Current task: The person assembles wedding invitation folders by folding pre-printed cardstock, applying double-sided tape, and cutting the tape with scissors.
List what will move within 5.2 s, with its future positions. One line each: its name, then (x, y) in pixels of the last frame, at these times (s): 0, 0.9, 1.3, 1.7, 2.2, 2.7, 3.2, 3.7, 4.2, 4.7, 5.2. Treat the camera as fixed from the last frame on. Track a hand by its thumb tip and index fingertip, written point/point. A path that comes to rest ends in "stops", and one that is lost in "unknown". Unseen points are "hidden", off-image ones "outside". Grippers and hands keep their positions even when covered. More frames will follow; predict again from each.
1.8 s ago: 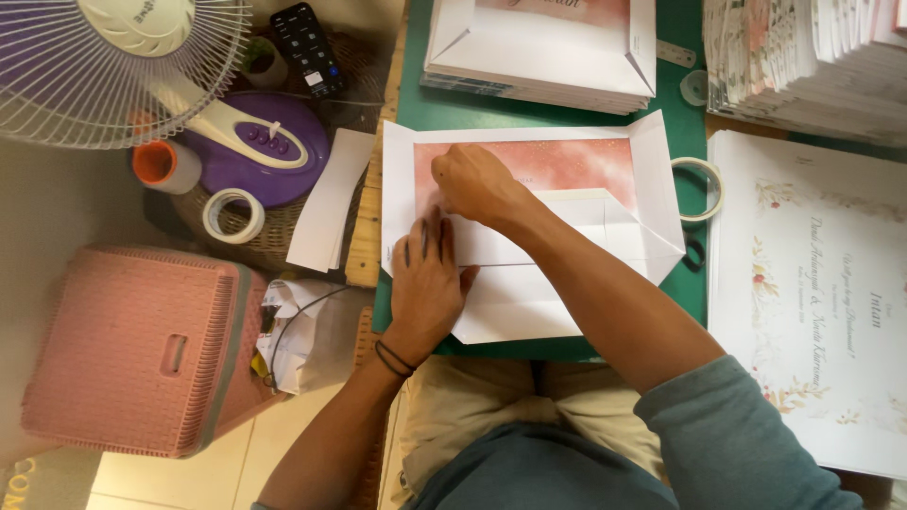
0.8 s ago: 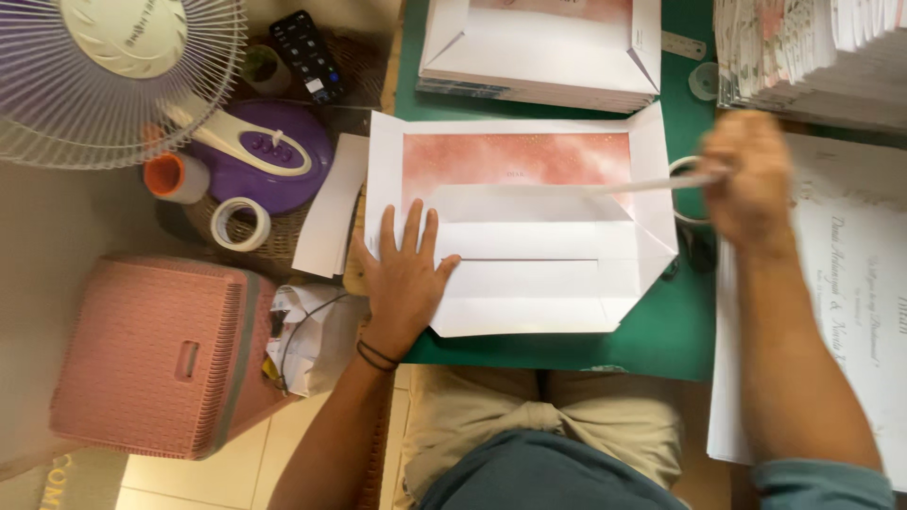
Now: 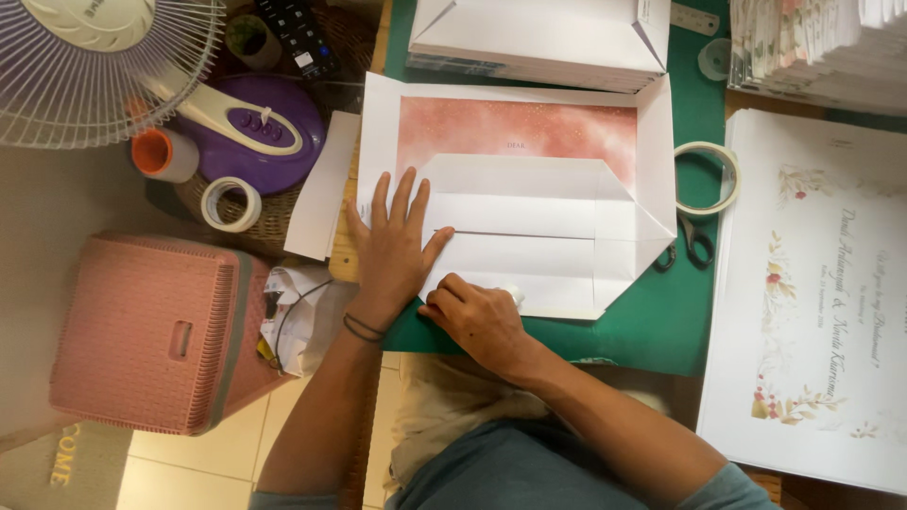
white rectangular card strip: (322, 186) (322, 186) (322, 186) (322, 186) (322, 186) (323, 192) (316, 197) (329, 280) (500, 262) (507, 242) (530, 241)
left hand: (451, 233)/(423, 186) (449, 234)/(419, 185) (447, 233)/(419, 183) (339, 191)/(309, 171) (321, 265)/(307, 257) (345, 260)/(306, 240) (312, 261)/(304, 250) (408, 304)/(415, 289) (407, 251)/(402, 228) (412, 266)/(409, 226) (411, 266)/(411, 228)
right hand: (423, 311)/(438, 306) (430, 327)/(433, 319) (466, 314)/(459, 309) (750, 274)/(748, 255) (814, 299)/(814, 283) (800, 294)/(805, 282) (766, 297)/(776, 274) (522, 350)/(529, 279) (631, 257)/(644, 217) (609, 279)/(622, 238) (614, 275)/(625, 238)

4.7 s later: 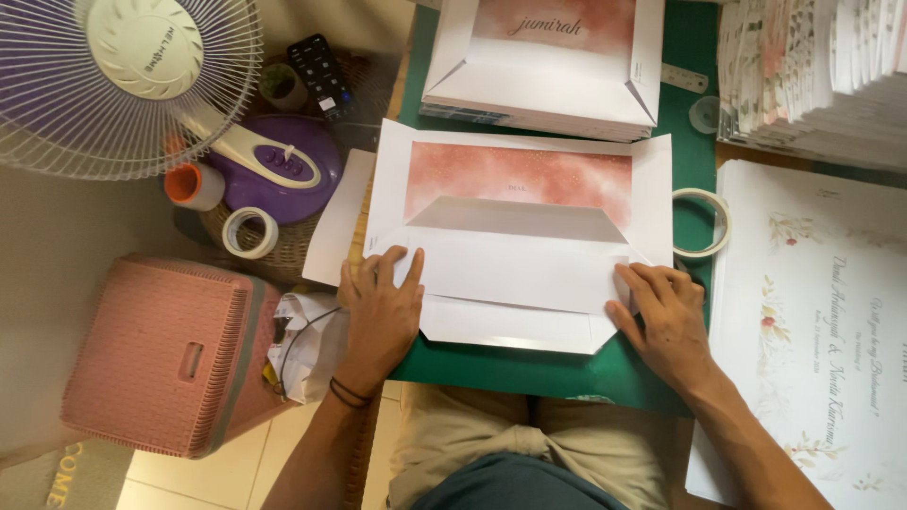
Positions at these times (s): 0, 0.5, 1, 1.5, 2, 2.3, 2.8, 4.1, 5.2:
pink and white printed cardstock folder: (519, 235) (519, 235) (518, 234) (514, 230) (512, 241) (513, 238) (516, 236) (508, 244) (859, 297)
white rectangular card strip: (513, 271) (542, 270) (528, 270) (503, 272) (462, 319) (465, 324) (516, 274) hidden hidden
left hand: (422, 291)/(420, 252) (421, 290)/(422, 255) (543, 325)/(523, 272) (545, 325)/(519, 274) (453, 292)/(419, 237) (427, 278)/(405, 218) (463, 350)/(426, 280) (485, 306)/(447, 268) (358, 169)/(330, 144)
right hand: (611, 307)/(623, 267) (615, 303)/(625, 268) (648, 294)/(621, 288) (626, 299)/(624, 280) (456, 327)/(472, 304) (444, 319)/(475, 309) (587, 310)/(599, 261) (522, 307)/(534, 258) (514, 299)/(507, 242)

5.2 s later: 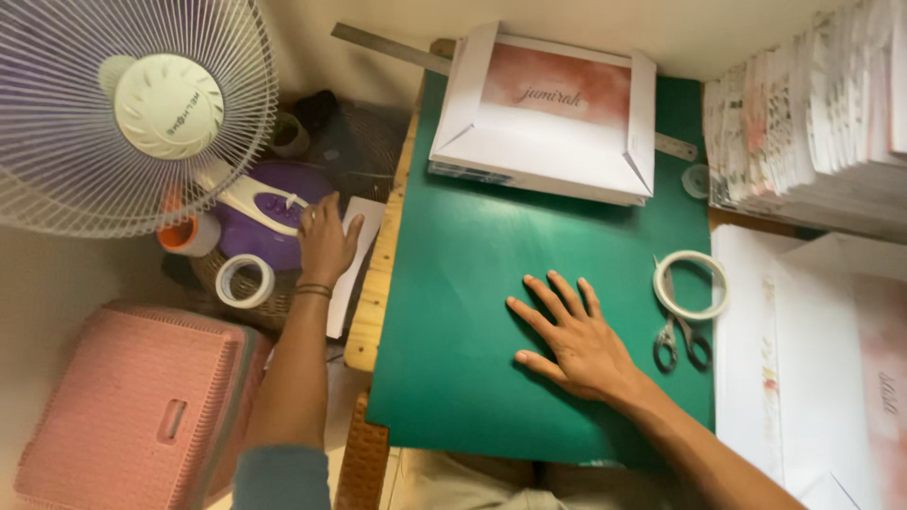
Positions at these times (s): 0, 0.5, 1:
left hand: (360, 217)/(334, 192) (370, 194)/(350, 152) (356, 246)/(322, 209)
right hand: (517, 358)/(511, 300) (518, 340)/(515, 287) (528, 243)/(548, 188)

